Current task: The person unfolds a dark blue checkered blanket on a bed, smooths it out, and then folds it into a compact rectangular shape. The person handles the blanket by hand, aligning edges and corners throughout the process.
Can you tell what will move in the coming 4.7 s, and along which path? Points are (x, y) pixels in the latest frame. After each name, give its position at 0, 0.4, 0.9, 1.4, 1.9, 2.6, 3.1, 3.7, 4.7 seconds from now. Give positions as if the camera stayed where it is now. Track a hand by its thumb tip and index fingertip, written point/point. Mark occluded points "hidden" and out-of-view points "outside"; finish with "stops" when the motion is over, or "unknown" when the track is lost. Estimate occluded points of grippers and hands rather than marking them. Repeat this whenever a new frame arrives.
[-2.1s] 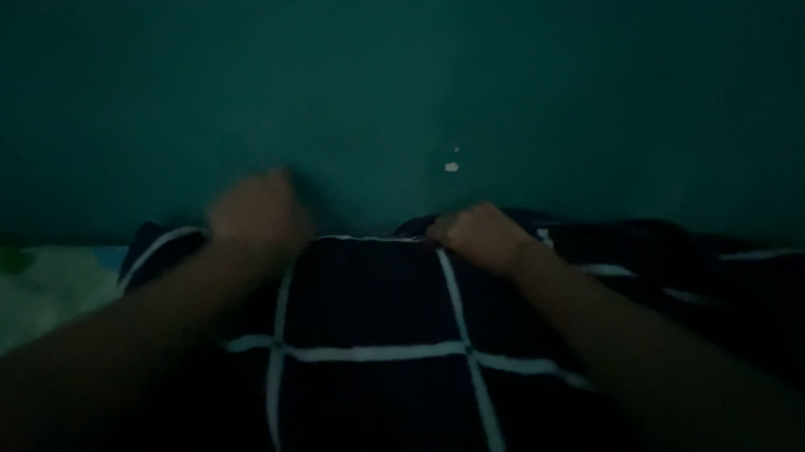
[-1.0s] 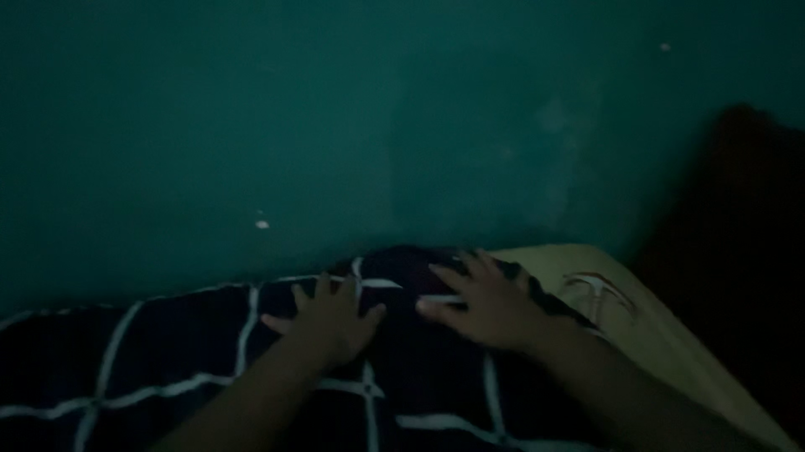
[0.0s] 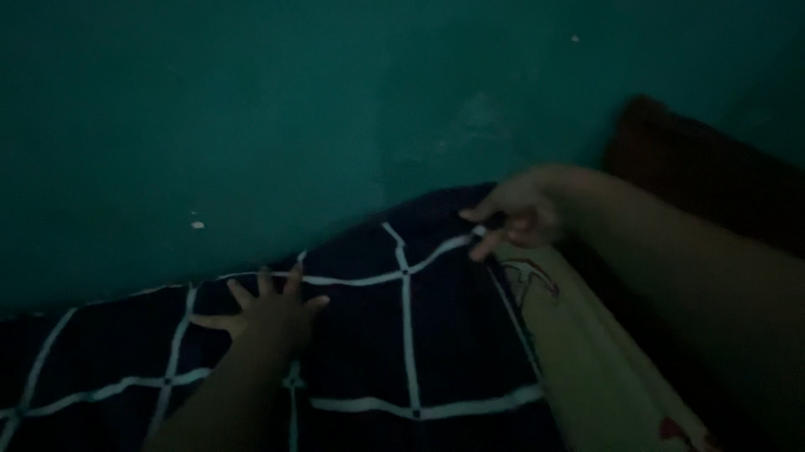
dark blue checkered blanket: (321, 370) (312, 374) (328, 376) (298, 357) (303, 368) (270, 328) outside outside outside
left hand: (332, 328)/(307, 277) (325, 302)/(325, 246) (411, 285)/(384, 252) (458, 293)/(434, 247) (503, 278)/(455, 248) (450, 232)/(399, 199) (339, 371)/(309, 328) outside/(485, 415) outside/(605, 450)
right hand: (458, 221)/(476, 237) (438, 238)/(445, 228) (442, 257)/(483, 189) (495, 237)/(528, 183) (473, 237)/(483, 237) (502, 240)/(514, 219) (473, 351)/(513, 335) (505, 388)/(506, 380) (625, 351)/(612, 353)

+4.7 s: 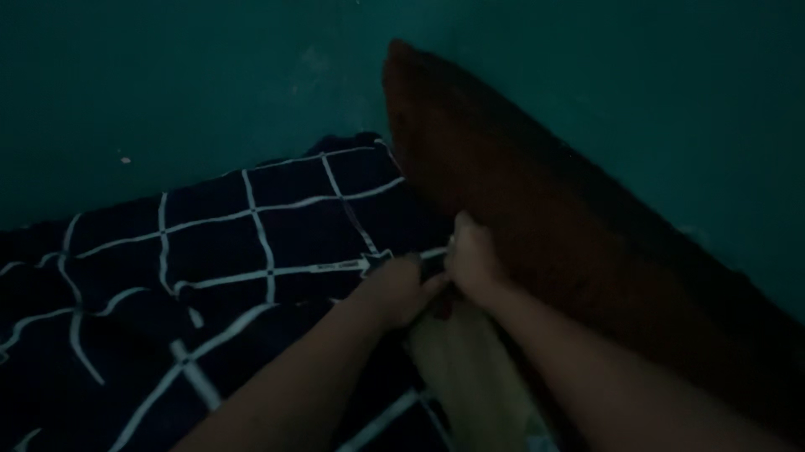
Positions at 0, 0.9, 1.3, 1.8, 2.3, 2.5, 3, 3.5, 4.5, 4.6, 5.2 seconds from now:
dark blue checkered blanket: (220, 320) (258, 374) (267, 330) (258, 340) (221, 446) outside outside (219, 443) outside outside outside
left hand: (451, 274)/(421, 285) (100, 380)/outside (86, 365)/(90, 373) outside (79, 389)/(52, 367) (124, 433)/(116, 409) (96, 425)/(103, 428) (191, 416)/(164, 377) outside outside outside/(229, 444)
right hand: (452, 236)/(452, 243) (126, 364)/(185, 326) outside/(138, 365) outside/(90, 413) outside/(146, 377) outside/(148, 401) outside/(142, 418) (171, 425)/(169, 366) (252, 380)/(395, 306) (280, 370)/(424, 307) outside/(436, 390)

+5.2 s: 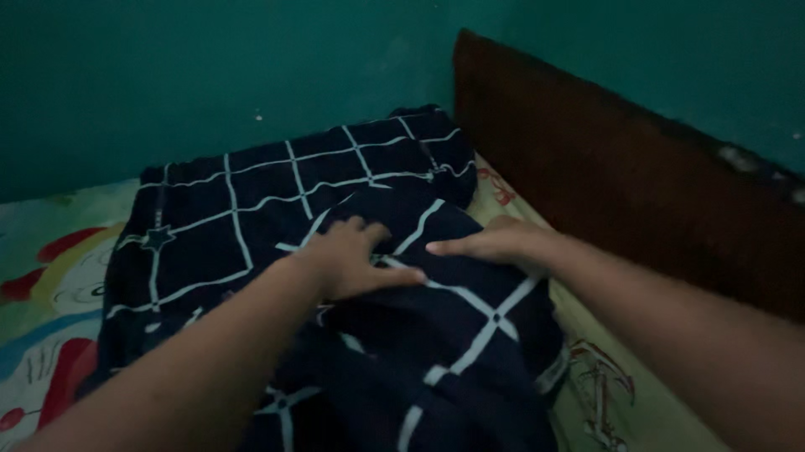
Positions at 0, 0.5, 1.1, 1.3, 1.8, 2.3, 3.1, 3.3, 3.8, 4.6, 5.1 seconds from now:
dark blue checkered blanket: (352, 320) (406, 327) (373, 320) (397, 321) (400, 332) (334, 281) (340, 264) (331, 251) (363, 306) (346, 374) (340, 393)
left hand: (418, 274)/(379, 237) (481, 279)/(445, 215) (466, 330)/(441, 320) (485, 339)/(464, 329) (523, 328)/(492, 323) (429, 293)/(400, 267) (417, 292)/(403, 268) (424, 274)/(410, 251) (401, 267)/(318, 259) (273, 373)/(251, 328) outside/(180, 444)
right hand: (430, 250)/(487, 239) (529, 288)/(570, 269) (574, 407)/(556, 381) (528, 314)/(540, 336) (462, 285)/(455, 294) (453, 288)/(451, 291) (468, 255)/(464, 269) (453, 258)/(439, 273) (416, 262)/(407, 287) (307, 375)/(340, 319) outside/(357, 419)

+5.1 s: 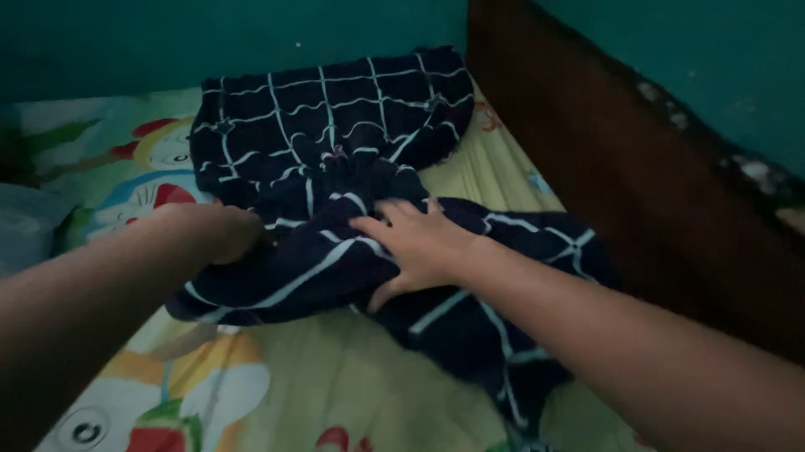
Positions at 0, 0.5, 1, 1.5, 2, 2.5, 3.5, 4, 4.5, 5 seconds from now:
dark blue checkered blanket: (346, 220) (314, 241) (209, 312) (278, 314) (322, 214) (332, 158) (366, 147) (381, 144) (405, 139) (409, 135)
left hand: (246, 260)/(247, 243) (168, 279)/(165, 268) (43, 343)/(56, 332) (183, 272)/(190, 261) (364, 182)/(362, 155) (423, 193)/(412, 187) (443, 202)/(427, 178) (487, 169)/(482, 160) (514, 183)/(513, 185) (503, 215)/(514, 191)
right hand: (373, 298)/(353, 224) (337, 312)/(319, 271) outside (144, 291)/(167, 289) (372, 178)/(374, 184) (432, 195)/(440, 192) (432, 167)/(421, 184) (488, 154)/(489, 167) (522, 184)/(517, 172) (507, 202)/(512, 201)

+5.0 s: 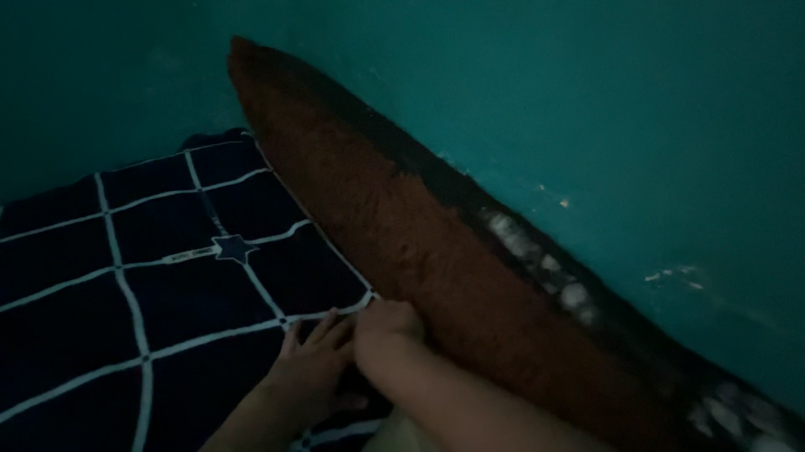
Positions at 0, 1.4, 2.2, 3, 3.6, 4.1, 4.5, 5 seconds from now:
dark blue checkered blanket: (151, 314) (126, 335) outside outside outside outside outside outside
left hand: (364, 409)/(375, 339) (319, 364)/(297, 356) outside/(96, 435) outside/(65, 431) outside/(51, 386) outside/(107, 450) outside outside
right hand: (374, 347)/(382, 337) (338, 309)/(350, 288) outside outside outside outside outside outside

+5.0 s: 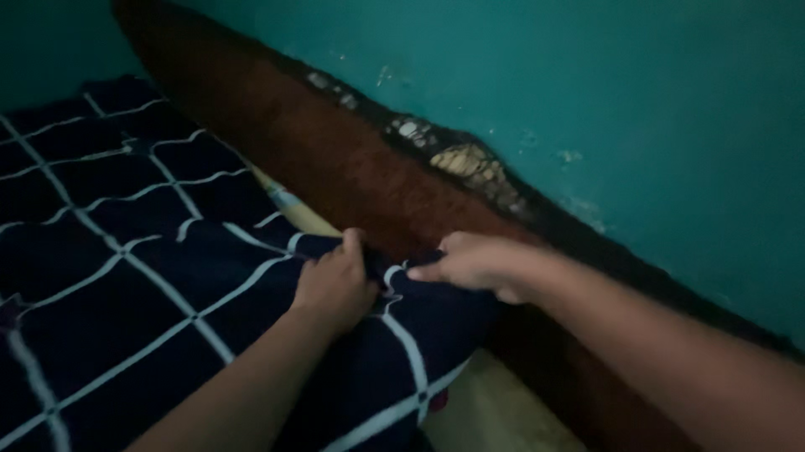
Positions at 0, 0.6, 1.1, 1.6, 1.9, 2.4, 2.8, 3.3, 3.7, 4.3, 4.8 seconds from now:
dark blue checkered blanket: (195, 295) (232, 283) (275, 291) (259, 297) (257, 283) (210, 246) (187, 244) (151, 240) (138, 296) (87, 316) (61, 327)
left hand: (379, 285)/(360, 236) (359, 239)/(355, 269) (398, 275)/(373, 254) (386, 276)/(371, 252) (370, 271)/(366, 261) (302, 253)/(311, 226) (301, 237)/(288, 211) (308, 235)/(307, 220) (143, 249)/(112, 234) outside outside
right hand: (415, 275)/(446, 252) (487, 350)/(491, 350) (484, 376)/(481, 361) (456, 382)/(461, 360) (419, 340)/(422, 343) (321, 291)/(321, 267) (333, 283)/(328, 273) (323, 274)/(334, 255) (310, 264)/(321, 270) outside outside

